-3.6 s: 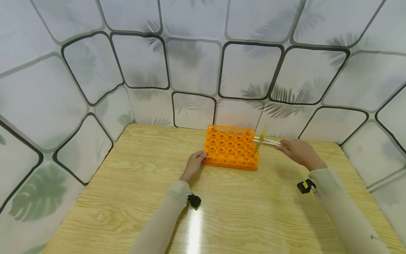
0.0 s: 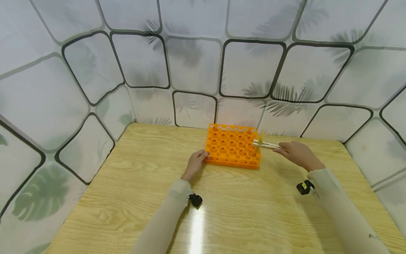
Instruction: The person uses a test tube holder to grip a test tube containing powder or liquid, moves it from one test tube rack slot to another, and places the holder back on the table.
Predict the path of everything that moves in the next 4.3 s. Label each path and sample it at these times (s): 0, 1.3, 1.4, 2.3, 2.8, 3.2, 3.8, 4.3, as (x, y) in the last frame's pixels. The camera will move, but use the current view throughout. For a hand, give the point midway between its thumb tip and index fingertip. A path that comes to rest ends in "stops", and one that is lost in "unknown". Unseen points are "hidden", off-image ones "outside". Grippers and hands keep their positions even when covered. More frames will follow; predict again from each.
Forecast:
right hand: (276, 152) (277, 152) (277, 152) (278, 151) (279, 150) (279, 149) (280, 147) (278, 142)

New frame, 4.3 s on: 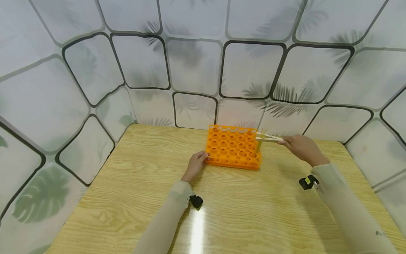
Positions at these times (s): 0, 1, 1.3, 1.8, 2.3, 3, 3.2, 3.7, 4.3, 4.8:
wooden test tube holder: (270, 138) (270, 136) (270, 134) (270, 133) (270, 131) (271, 130) (271, 129) (273, 128) stops
right hand: (279, 143) (282, 143) (283, 142) (283, 141) (283, 139) (285, 138) stops

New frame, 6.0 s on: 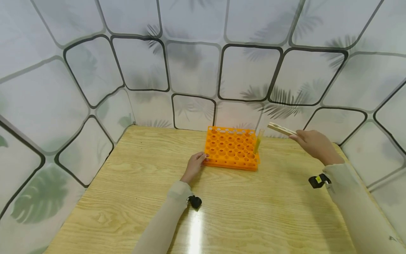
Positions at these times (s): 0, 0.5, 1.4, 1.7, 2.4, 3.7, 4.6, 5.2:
wooden test tube holder: (283, 130) (286, 131) (293, 135) (297, 138) (302, 144) (311, 155) (312, 162) (312, 166)
right hand: (294, 141) (297, 142) (301, 142) (304, 145) (308, 150) (315, 163) (317, 170) (316, 174)

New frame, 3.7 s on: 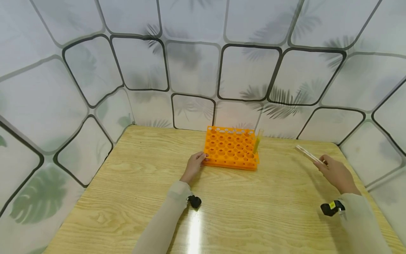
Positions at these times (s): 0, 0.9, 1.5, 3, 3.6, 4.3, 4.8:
wooden test tube holder: (310, 155) (311, 161) (311, 166) (308, 169) stops
right hand: (314, 163) (316, 169) (315, 173) (312, 180) (311, 181) (311, 181) (310, 178)

